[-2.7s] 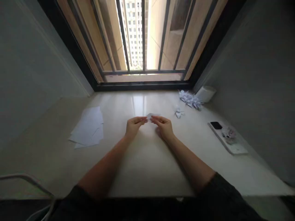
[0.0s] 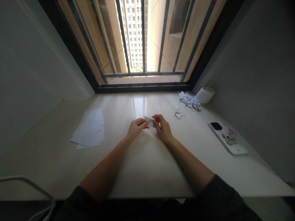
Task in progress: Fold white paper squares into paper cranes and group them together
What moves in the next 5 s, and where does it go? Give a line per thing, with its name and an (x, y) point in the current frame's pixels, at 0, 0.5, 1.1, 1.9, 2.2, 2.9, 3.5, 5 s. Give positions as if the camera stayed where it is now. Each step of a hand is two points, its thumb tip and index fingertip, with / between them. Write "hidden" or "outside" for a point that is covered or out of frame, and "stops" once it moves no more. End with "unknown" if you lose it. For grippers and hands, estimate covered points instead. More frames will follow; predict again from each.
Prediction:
right hand: (154, 121)/(152, 118) (150, 123)/(150, 120) (151, 123)/(150, 119) (151, 122)/(150, 121) (151, 123)/(151, 120) (151, 123)/(152, 120) (151, 122)/(152, 120) (152, 122)/(157, 123)

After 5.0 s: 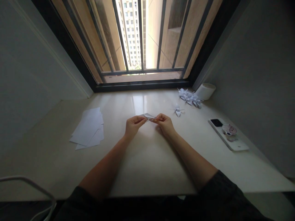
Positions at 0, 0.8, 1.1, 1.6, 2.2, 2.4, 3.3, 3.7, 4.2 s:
left hand: (147, 120)/(146, 120) (146, 119)/(138, 118) (146, 118)/(139, 111) (148, 120)/(143, 112) (147, 121)/(147, 118) (147, 121)/(147, 119) (146, 119)/(145, 117) stops
right hand: (152, 120)/(157, 121) (152, 120)/(156, 119) (151, 120)/(151, 113) (152, 118)/(152, 118) (150, 121)/(149, 118) (150, 122)/(149, 119) (151, 119)/(151, 117) (151, 119)/(151, 117) (152, 119)/(154, 117)

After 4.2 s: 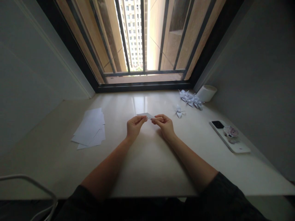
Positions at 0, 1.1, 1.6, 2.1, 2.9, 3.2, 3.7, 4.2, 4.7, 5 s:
right hand: (153, 120)/(155, 118) (150, 127)/(147, 121) (152, 123)/(153, 116) (151, 123)/(152, 117) (152, 122)/(152, 120) stops

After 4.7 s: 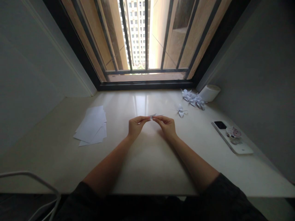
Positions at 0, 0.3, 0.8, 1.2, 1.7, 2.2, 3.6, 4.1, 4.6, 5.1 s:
left hand: (150, 120)/(150, 118) (150, 120)/(148, 113) (150, 119)/(149, 114) (150, 119)/(149, 114) (150, 119)/(150, 114) (150, 118)/(148, 112) (152, 120)/(152, 120) (150, 118)/(149, 121) (150, 118)/(149, 121) (152, 120)/(152, 119)

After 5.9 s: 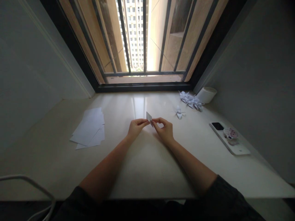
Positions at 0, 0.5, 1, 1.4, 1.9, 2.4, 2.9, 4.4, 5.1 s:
right hand: (152, 122)/(151, 121) (152, 122)/(151, 123) (152, 121)/(152, 124) (153, 121)/(152, 122) (152, 122)/(153, 124) (151, 123)/(153, 125) (152, 123)/(152, 125) (148, 129)/(149, 124) (151, 126)/(148, 122)

